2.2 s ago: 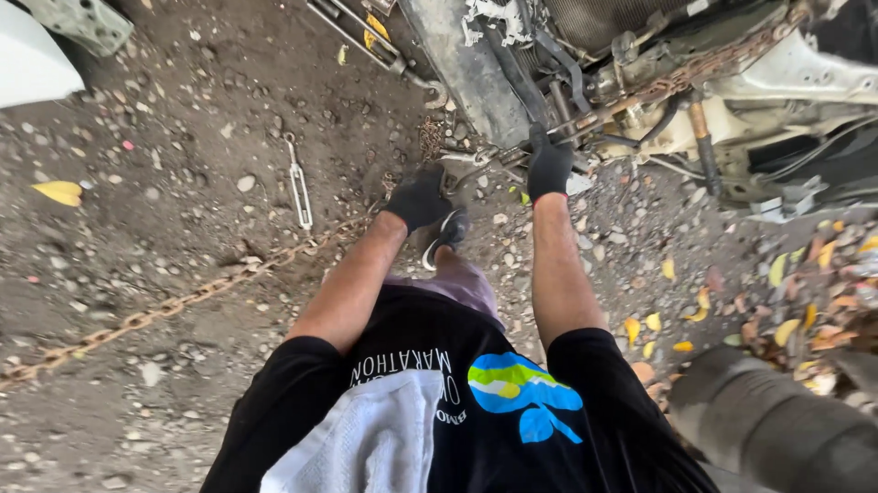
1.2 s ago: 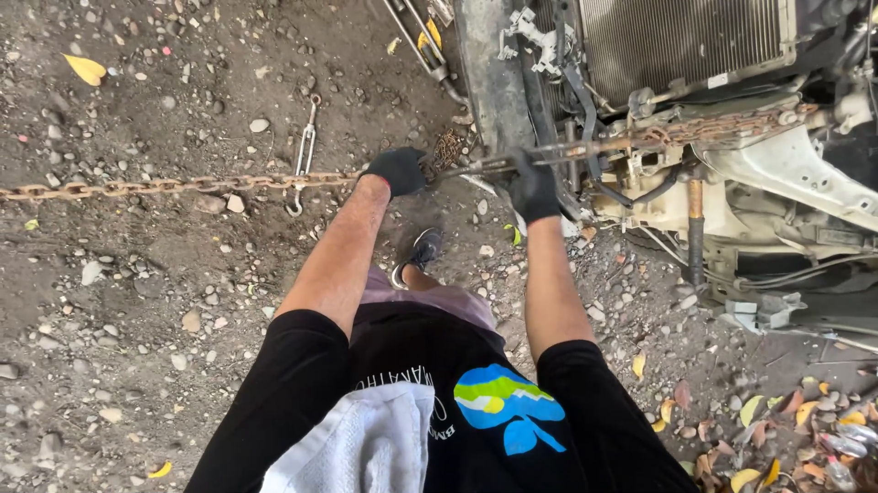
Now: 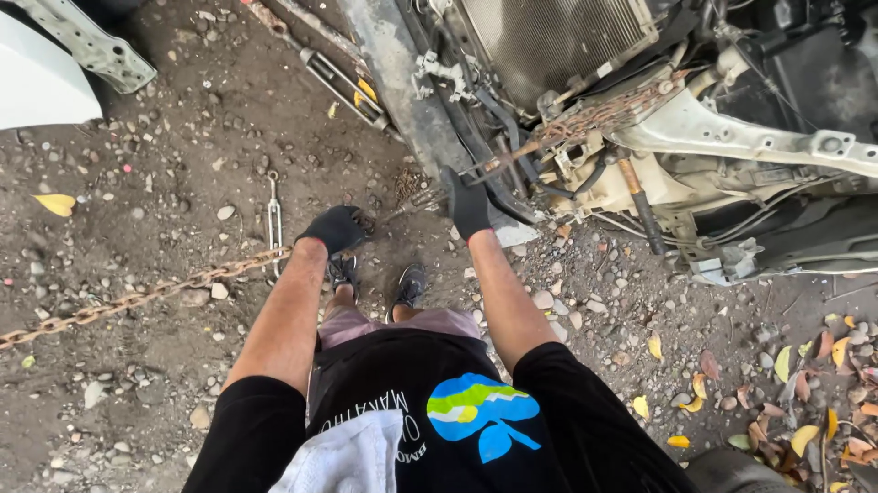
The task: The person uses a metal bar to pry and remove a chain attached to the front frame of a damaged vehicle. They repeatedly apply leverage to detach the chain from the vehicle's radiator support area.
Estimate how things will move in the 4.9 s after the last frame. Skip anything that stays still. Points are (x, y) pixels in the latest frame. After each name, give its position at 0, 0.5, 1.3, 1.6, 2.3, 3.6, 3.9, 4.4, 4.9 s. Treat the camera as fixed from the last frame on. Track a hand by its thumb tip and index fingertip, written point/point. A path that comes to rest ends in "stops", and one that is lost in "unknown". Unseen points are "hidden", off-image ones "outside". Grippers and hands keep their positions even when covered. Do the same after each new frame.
large metal turnbuckle: (446, 186) (451, 186) (449, 190) (454, 189) (445, 187) (453, 188) (460, 188) (465, 182) (458, 185)
long rusty chain: (178, 286) (162, 299) (157, 294) (156, 291) (159, 292) (174, 289) (172, 292) (164, 302) (158, 298)
right hand: (446, 171)/(443, 184) (445, 171)/(441, 176) (454, 189)/(440, 179) (444, 179)/(441, 181) (449, 183)/(437, 174) (454, 170)/(450, 180) (462, 186)/(449, 169) (464, 180)/(448, 173) (459, 188)/(444, 175)

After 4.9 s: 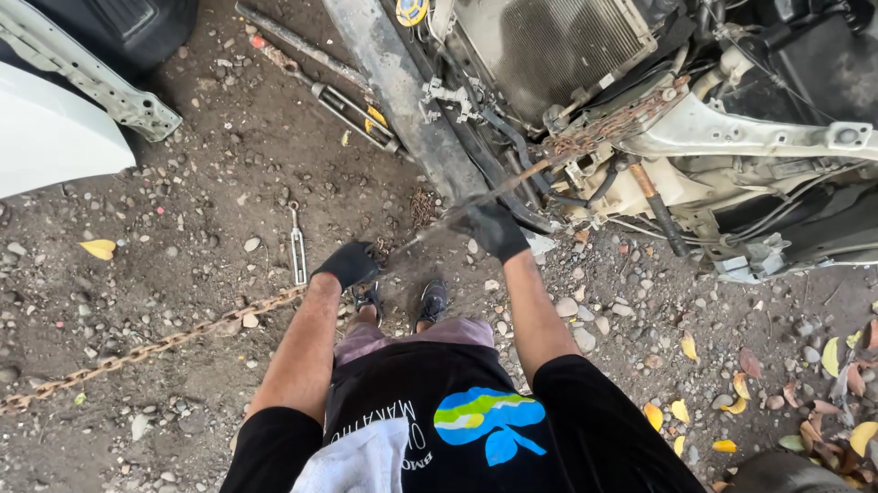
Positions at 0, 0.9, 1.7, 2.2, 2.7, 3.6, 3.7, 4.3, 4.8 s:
right hand: (470, 210)/(455, 198) (472, 205)/(460, 186) (471, 195)/(470, 204) (469, 196)/(468, 202) (461, 193)/(456, 202) (471, 201)/(462, 191) (465, 201)/(455, 200) stops

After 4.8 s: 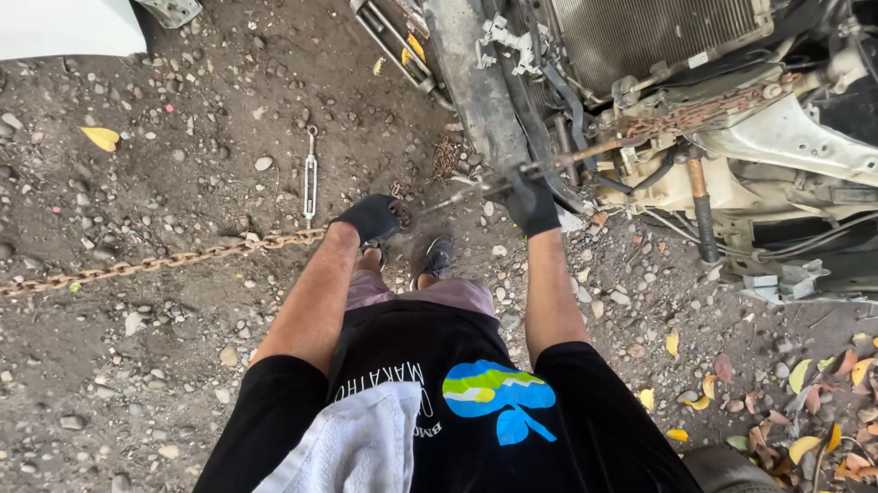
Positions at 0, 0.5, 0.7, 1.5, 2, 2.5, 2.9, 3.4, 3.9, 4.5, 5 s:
long rusty chain: (192, 256) (196, 252) (199, 250) (190, 244) (188, 251) (197, 251) (192, 253) (184, 249) (180, 249) (159, 268) (142, 274)
right hand: (510, 173)/(506, 178) (519, 164)/(503, 166) (525, 185)/(503, 153) (512, 173)/(505, 164) (515, 176)/(503, 157) (513, 168)/(498, 160) (511, 172)/(502, 158) (506, 157)/(502, 161) (500, 166)/(489, 170) (531, 185)/(519, 155) (523, 179)/(510, 155)

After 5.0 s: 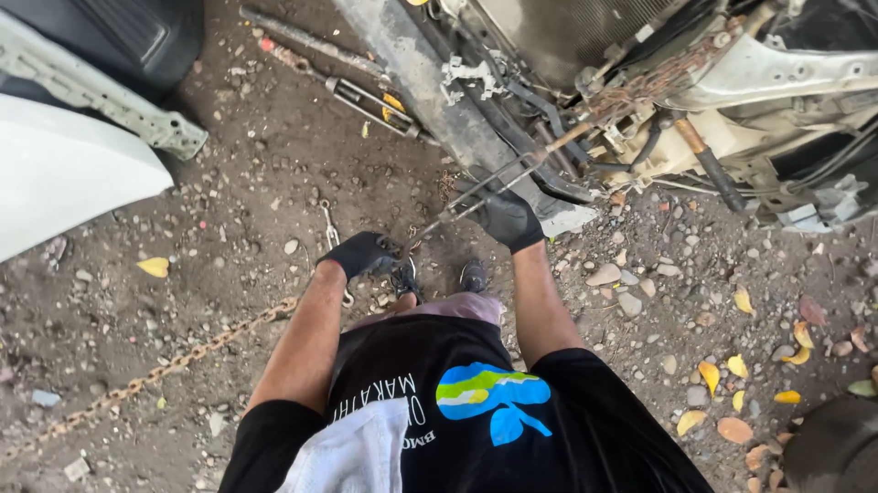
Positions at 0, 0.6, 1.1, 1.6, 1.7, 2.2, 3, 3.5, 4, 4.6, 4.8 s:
large metal turnbuckle: (491, 185) (486, 186) (480, 180) (495, 176) (497, 169) (503, 175) (497, 177) (502, 182) (512, 175) (541, 156) (545, 141)
long rusty chain: (185, 359) (196, 344) (184, 349) (188, 330) (190, 323) (198, 311) (215, 294) (207, 306) (201, 295) (205, 286) (216, 301)
left hand: (395, 256)/(396, 254) (391, 263)/(391, 260) (389, 259)/(388, 257) (401, 249)/(395, 240) (402, 246)/(388, 220) (410, 252)/(386, 221) (413, 250)/(396, 223) (404, 270)/(385, 237) (402, 257)/(398, 249) (422, 240)/(415, 250) (399, 258)/(410, 256)
right hand: (487, 189)/(470, 171) (489, 197)/(476, 172) (476, 194)/(458, 181) (467, 179)/(460, 183) (466, 173)/(460, 182) (437, 203)/(432, 200) (458, 184)/(422, 203) (466, 188)/(434, 207) (465, 182)/(455, 204) (501, 162)/(502, 195) (503, 155)/(500, 186)

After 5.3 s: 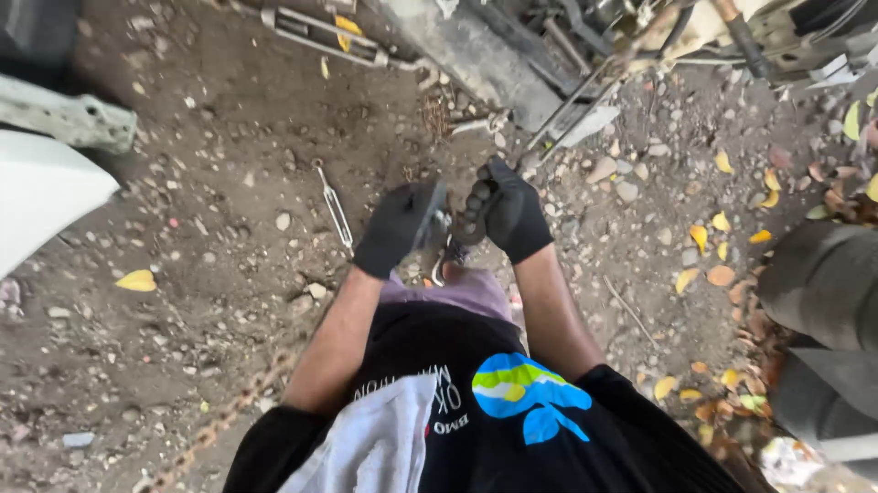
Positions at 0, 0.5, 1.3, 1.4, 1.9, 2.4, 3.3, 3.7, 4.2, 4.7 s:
large metal turnbuckle: (569, 116) (583, 112) (570, 130) (564, 135) (578, 137) (579, 144) (534, 154) (528, 150) (524, 158) (536, 159)
long rusty chain: (261, 383) (205, 364) (227, 335) (221, 337) (261, 330) (281, 333) (249, 325) stops
left hand: (429, 194)/(442, 198) (413, 200)/(413, 203) (341, 219)/(331, 239) (309, 246)/(301, 266) (274, 332)/(263, 344) (287, 345)/(274, 350) (457, 250)/(444, 220) (433, 253)/(415, 231) (453, 238)/(433, 225) (444, 222)/(435, 214)
right hand: (497, 159)/(487, 177) (496, 181)/(490, 197) (492, 222)/(480, 224) (491, 221)/(481, 225) (512, 206)/(508, 206) (506, 215)/(500, 217) (456, 216)/(432, 211) (501, 170)/(486, 162) (496, 176)/(482, 161) (501, 183)/(489, 166)

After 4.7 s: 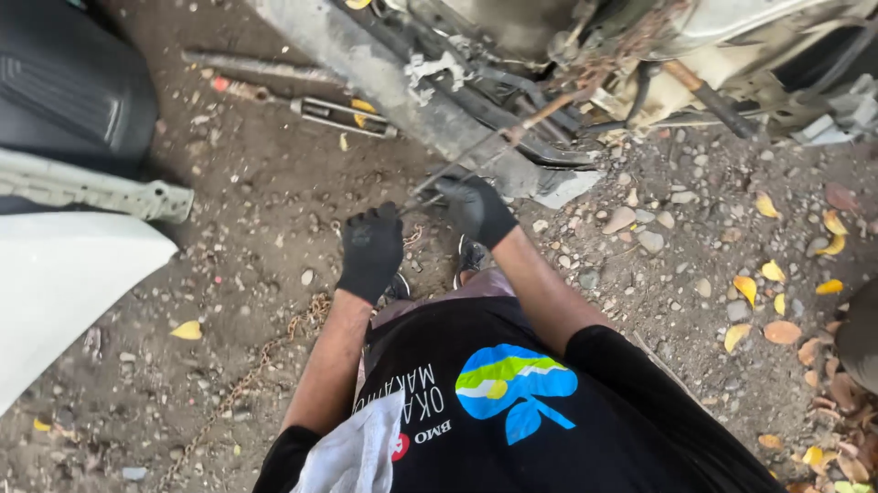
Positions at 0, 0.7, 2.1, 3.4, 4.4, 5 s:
large metal turnbuckle: (469, 160) (452, 162) (459, 152) (459, 157) (461, 164) (474, 164)
left hand: (400, 222)/(391, 215) (380, 214)/(366, 179) (382, 183)/(371, 154) (398, 182)/(379, 176) (401, 198)/(391, 163) (410, 193)/(395, 168)
right hand: (441, 183)/(430, 171) (421, 170)/(409, 154) (429, 153)/(422, 135) (431, 160)/(419, 154) (435, 168)/(423, 160) (440, 181)/(436, 166)

